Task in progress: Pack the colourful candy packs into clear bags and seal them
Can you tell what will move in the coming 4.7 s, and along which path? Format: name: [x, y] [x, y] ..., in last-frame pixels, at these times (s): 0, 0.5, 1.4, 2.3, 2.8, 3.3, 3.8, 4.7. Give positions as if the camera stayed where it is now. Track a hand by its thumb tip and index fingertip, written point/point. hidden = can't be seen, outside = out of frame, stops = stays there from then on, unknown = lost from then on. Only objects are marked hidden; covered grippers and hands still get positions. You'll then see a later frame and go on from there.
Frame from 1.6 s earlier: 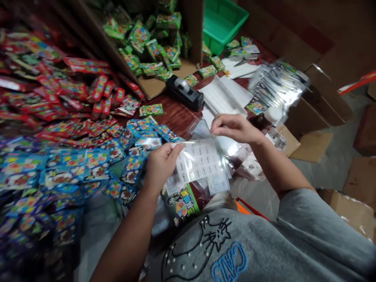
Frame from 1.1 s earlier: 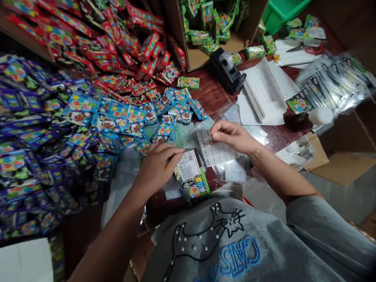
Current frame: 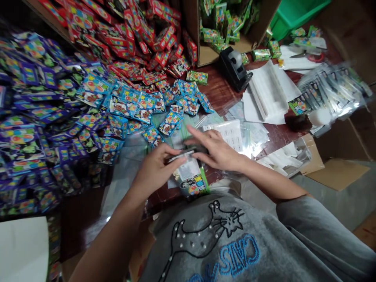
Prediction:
clear bag with green and black print: [190, 174] [193, 170] [199, 180] [201, 184] [200, 184] [70, 236] [51, 242] [4, 274]
right hand: [197, 152]/[189, 123] [204, 143]/[213, 119] [201, 162]/[199, 132] [207, 169]/[196, 146] [199, 165]/[195, 154] [150, 179]/[132, 177] [141, 174]/[131, 182] [151, 176]/[156, 164]

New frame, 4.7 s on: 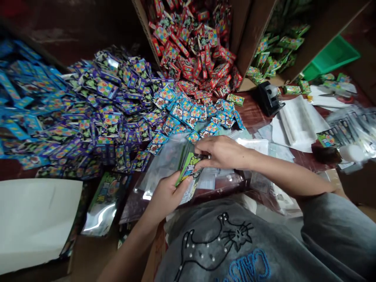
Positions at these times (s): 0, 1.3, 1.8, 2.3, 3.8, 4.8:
clear bag with green and black print: [189, 171] [172, 175] stops
blue candy pack: hidden hidden hidden [215, 126] [206, 164] [206, 164]
green candy pack: [236, 99] [236, 99] [236, 99] [236, 99] [265, 121] [259, 151]
left hand: [192, 178]/[191, 181] [171, 184]/[172, 183] unknown
right hand: [195, 169]/[199, 160] [179, 187]/[188, 193] [189, 129]/[197, 103] [211, 132]/[215, 131] [262, 130]/[259, 112] [249, 168]/[248, 135]

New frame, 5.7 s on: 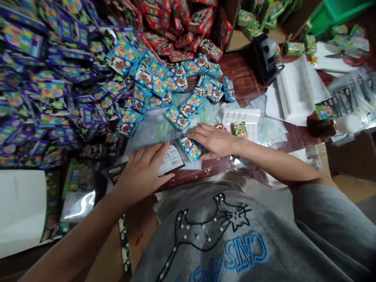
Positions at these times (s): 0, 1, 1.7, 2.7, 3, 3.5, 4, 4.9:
clear bag with green and black print: [156, 164] [164, 166] [165, 166] [181, 163] [183, 162] [194, 156] [203, 154] [216, 157]
blue candy pack: [190, 149] [187, 153] [188, 157] hidden hidden hidden hidden hidden
purple candy pack: hidden [202, 145] [204, 157] hidden hidden hidden hidden hidden
red candy pack: [221, 128] [221, 128] [221, 128] [221, 128] [223, 142] [219, 140] [216, 138] hidden
green candy pack: [240, 130] [240, 130] [240, 130] [240, 130] [240, 130] [240, 130] [241, 133] [229, 129]
left hand: [171, 170]/[169, 143] [182, 170]/[175, 146] [180, 173]/[178, 146] [194, 166]/[191, 141] [197, 165]/[195, 138] [205, 160]/[202, 133] [212, 157]/[213, 122] [214, 146]/[206, 129]
right hand: [197, 158]/[185, 136] [205, 163]/[197, 136] [210, 176]/[197, 147] [209, 170]/[202, 135] [226, 149]/[211, 133] [211, 163]/[196, 135] [238, 145]/[233, 121] [221, 131]/[216, 126]

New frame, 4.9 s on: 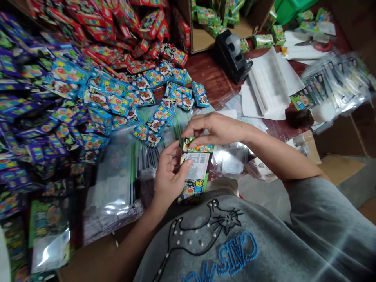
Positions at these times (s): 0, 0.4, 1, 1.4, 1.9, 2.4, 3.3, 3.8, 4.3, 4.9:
clear bag with green and black print: [194, 172] [185, 176] [191, 177] [195, 178] [200, 173] [205, 167] [203, 174] [186, 177] [187, 175] [190, 179]
green candy pack: [197, 145] [179, 149] hidden hidden hidden hidden hidden hidden hidden hidden
left hand: [190, 161]/[178, 144] [177, 156]/[157, 146] [173, 156]/[170, 152] [186, 154]/[181, 153] [197, 151]/[192, 150] [206, 143]/[204, 143] [200, 152]/[196, 147] [176, 157]/[158, 149] [175, 184]/[164, 178] [174, 164]/[168, 160]
right hand: [190, 147]/[186, 141] [183, 152]/[180, 146] [196, 158]/[193, 149] [195, 156]/[198, 152] [206, 143]/[203, 140] [202, 124]/[205, 127] [202, 148]/[194, 128] [202, 151]/[206, 113] [189, 162]/[200, 123] [195, 159]/[195, 131]

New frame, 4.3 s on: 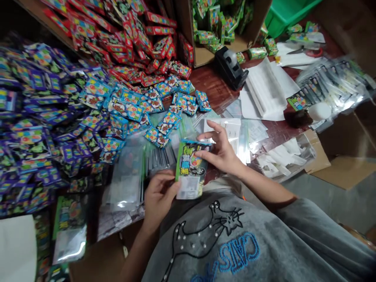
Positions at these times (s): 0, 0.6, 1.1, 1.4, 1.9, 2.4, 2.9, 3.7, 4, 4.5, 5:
clear bag with green and black print: [192, 169] [195, 174] [196, 174] [200, 173] [203, 177] [137, 205] [56, 239] [59, 235] stops
clear bag with green and black print: hidden hidden hidden hidden hidden hidden hidden [148, 207] [141, 191] [148, 181] [134, 189]
left hand: [181, 178]/[171, 174] [180, 160]/[175, 157] [186, 155]/[184, 155] [191, 165]/[188, 160] [193, 165]/[191, 163] unknown
right hand: [193, 155]/[203, 122] [199, 155]/[199, 130] [196, 151]/[199, 120] [205, 157]/[200, 128] [201, 161]/[198, 155] [158, 178]/[141, 166] [146, 185]/[140, 190] [153, 191]/[168, 182] [140, 185]/[152, 171] [158, 170]/[167, 171] [113, 148]/[108, 152]

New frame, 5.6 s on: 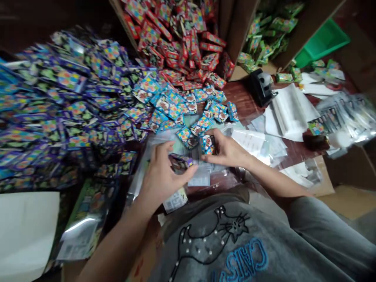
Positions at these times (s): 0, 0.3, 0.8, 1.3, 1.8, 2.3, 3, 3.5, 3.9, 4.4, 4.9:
clear bag with green and black print: [172, 192] [172, 192] [172, 192] [172, 192] [167, 180] [180, 177] [176, 169] [182, 158] [190, 152] stops
purple candy pack: [181, 162] [204, 154] [206, 155] [209, 157] [221, 159] [221, 174] [204, 160] [211, 143] [210, 143] hidden hidden
blue candy pack: [207, 146] [228, 142] [200, 159] [195, 160] [207, 158] [212, 174] hidden hidden hidden hidden hidden
left hand: [190, 162]/[173, 146] [206, 150]/[198, 152] [204, 176]/[194, 145] [193, 171]/[194, 158] [161, 194]/[187, 183] [185, 183]/[186, 159] [182, 177]/[181, 156] [187, 165]/[184, 141] [193, 160]/[188, 136] [197, 112]/[201, 93] [210, 50]/[205, 50]
right hand: [202, 158]/[203, 137] [220, 153]/[227, 135] [201, 174]/[201, 139] [207, 169]/[195, 144] [212, 175]/[205, 143] [212, 182]/[201, 160] [209, 168]/[196, 154] [216, 153]/[205, 135] [216, 155]/[205, 136] [228, 100]/[222, 91] [240, 106]/[237, 80]

